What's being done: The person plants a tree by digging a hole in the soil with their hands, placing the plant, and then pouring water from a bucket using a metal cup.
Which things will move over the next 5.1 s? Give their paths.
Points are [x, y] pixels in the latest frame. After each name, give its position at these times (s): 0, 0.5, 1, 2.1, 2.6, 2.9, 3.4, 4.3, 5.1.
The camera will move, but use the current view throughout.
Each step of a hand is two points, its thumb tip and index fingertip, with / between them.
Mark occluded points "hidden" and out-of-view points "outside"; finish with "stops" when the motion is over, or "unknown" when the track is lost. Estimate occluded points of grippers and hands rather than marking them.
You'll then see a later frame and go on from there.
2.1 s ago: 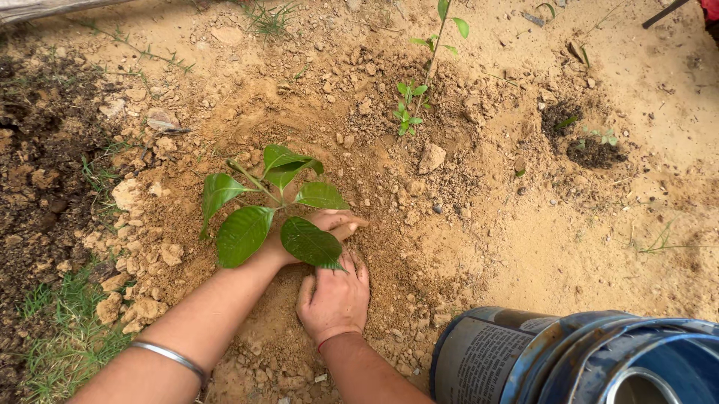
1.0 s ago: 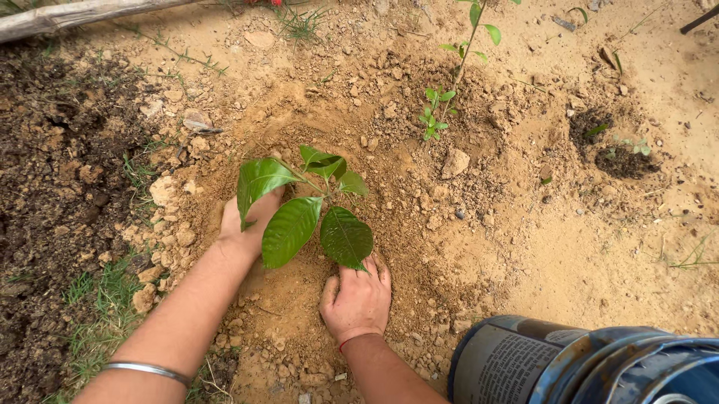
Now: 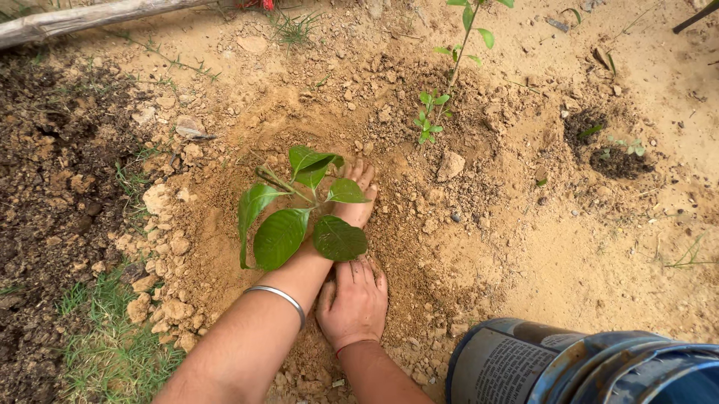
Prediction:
left hand: [376, 185]/[371, 166] [301, 288]/[307, 263] [277, 253]/[282, 222] [314, 290]/[312, 254] [315, 291]/[311, 253] [316, 294]/[306, 261] [312, 290]/[303, 261] [309, 290]/[301, 273] [310, 290]/[303, 263]
right hand: [329, 284]/[344, 255] [330, 282]/[340, 256] [332, 282]/[340, 255] [340, 257]/[351, 240] [327, 181]/[363, 157] [303, 238]/[308, 211] [311, 248]/[314, 235] [333, 188]/[357, 169] [345, 265]/[364, 234]

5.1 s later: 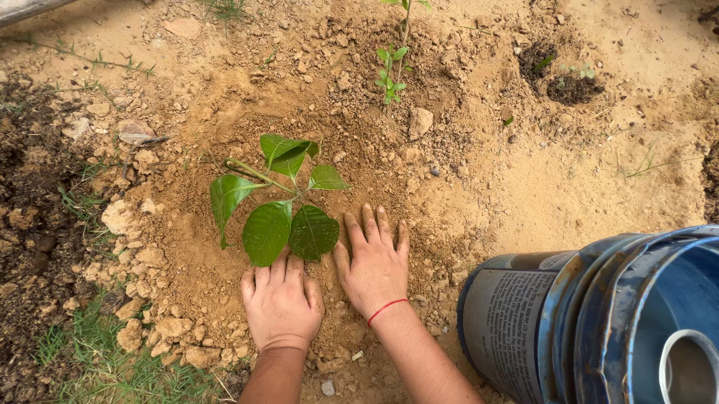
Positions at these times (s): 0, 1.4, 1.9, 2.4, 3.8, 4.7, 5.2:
left hand: [308, 279]/[295, 254] [309, 280]/[299, 244] [311, 280]/[301, 244] [312, 279]/[299, 251] [305, 277]/[290, 244] [321, 223]/[308, 212] [334, 165]/[313, 138]
right hand: [338, 245]/[349, 210] [332, 241]/[343, 208] [313, 218]/[313, 204] [283, 179]/[294, 139] [316, 242]/[317, 224] [316, 248]/[321, 225] [310, 238]/[322, 214]

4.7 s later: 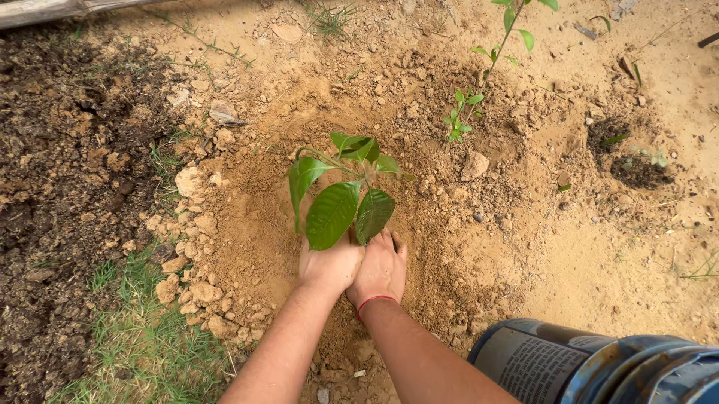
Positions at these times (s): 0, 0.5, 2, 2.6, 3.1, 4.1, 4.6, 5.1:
left hand: [359, 235]/[348, 222] [383, 185]/[370, 155] [321, 263]/[307, 230] [323, 264]/[312, 243] [320, 262]/[311, 246] [318, 268]/[309, 256] [317, 270]/[305, 263] [315, 265]/[305, 256]
right hand: [347, 258]/[357, 238] [345, 247]/[361, 227] [336, 247]/[351, 231] [357, 212]/[370, 187] [334, 189]/[346, 161] [301, 190]/[315, 148] [346, 199]/[364, 174] [329, 264]/[333, 247]

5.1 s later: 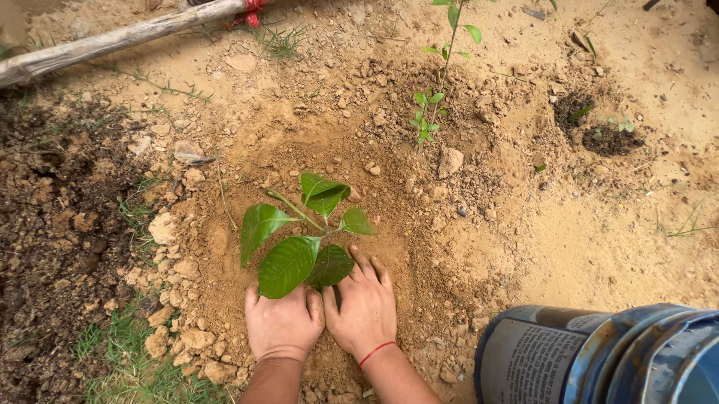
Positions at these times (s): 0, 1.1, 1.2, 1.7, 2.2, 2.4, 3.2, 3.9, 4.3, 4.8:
left hand: [312, 286]/[301, 279] [314, 273]/[302, 258] [314, 272]/[303, 255] [316, 274]/[299, 259] [302, 280]/[291, 269] [301, 276]/[296, 280] outside/[607, 340] outside/[689, 360] outside/[619, 348] outside/[594, 394]
right hand: [325, 284]/[327, 265] [333, 280]/[336, 259] [334, 280]/[338, 257] [335, 278]/[344, 261] [324, 277]/[340, 247] [327, 278]/[346, 250] outside/[663, 352] outside/[692, 352] outside/[616, 378] outside/[603, 400]

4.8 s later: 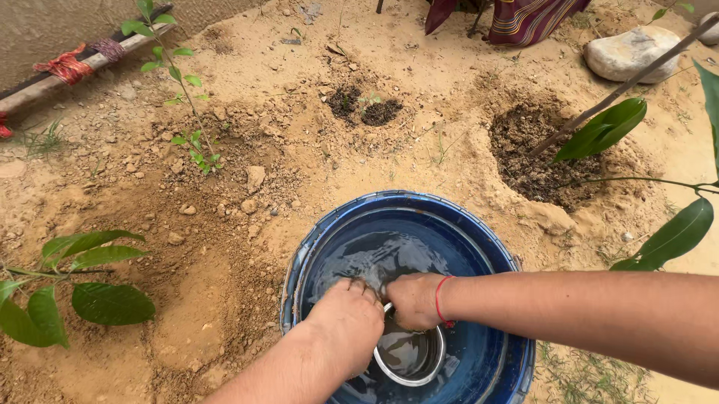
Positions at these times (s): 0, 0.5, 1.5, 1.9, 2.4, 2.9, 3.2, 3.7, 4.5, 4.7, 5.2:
round steel cup: [408, 346] [397, 333] [413, 281] [402, 261] [345, 320] outside outside [1, 336] [76, 320] [84, 324] [89, 316]
left hand: [356, 338]/[366, 303] [346, 366]/[360, 263] [360, 280]/[355, 226] [418, 314]/[351, 216] [403, 325]/[238, 202] [94, 370]/outside [66, 369]/outside [93, 312]/outside [90, 329]/[27, 283] [96, 333]/[41, 282] [81, 310]/[70, 273]
right hand: [399, 314]/[392, 306] [396, 310]/[374, 276] [424, 247]/[404, 227] [415, 235]/[403, 219] [362, 235]/[343, 214] [108, 281]/outside outside [95, 331]/[17, 248] [113, 321]/[83, 257] [116, 322]/[93, 258] [105, 285]/[107, 246]

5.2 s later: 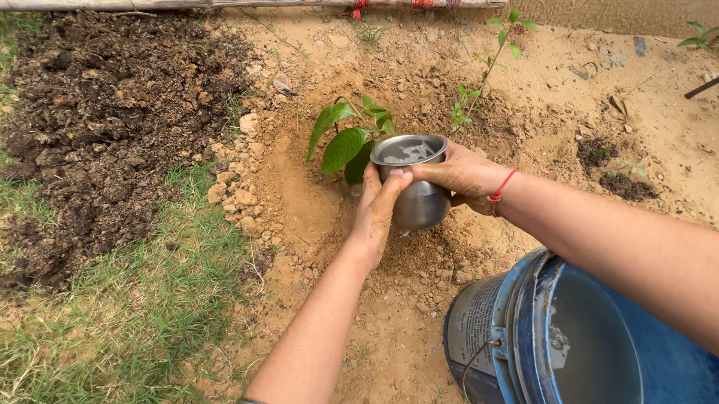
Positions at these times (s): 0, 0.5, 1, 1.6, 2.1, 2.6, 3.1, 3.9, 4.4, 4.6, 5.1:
round steel cup: [412, 182] [414, 188] [415, 187] [415, 192] [419, 195] [421, 196] [422, 196] [423, 197] [422, 192] [422, 191] [422, 197]
left hand: [405, 175]/[379, 148] [404, 179]/[383, 158] [435, 203]/[379, 164] [432, 205]/[382, 171] [431, 203]/[390, 179] [430, 199]/[393, 181] [431, 198]/[394, 185] [427, 196]/[397, 186] [426, 193]/[391, 188] stops
right hand: [410, 171]/[407, 147] [407, 173]/[407, 154] [398, 178]/[394, 164] [396, 177]/[401, 170] [396, 182]/[406, 181] [395, 175]/[407, 173] [396, 175]/[412, 172] [393, 173]/[398, 183] stops

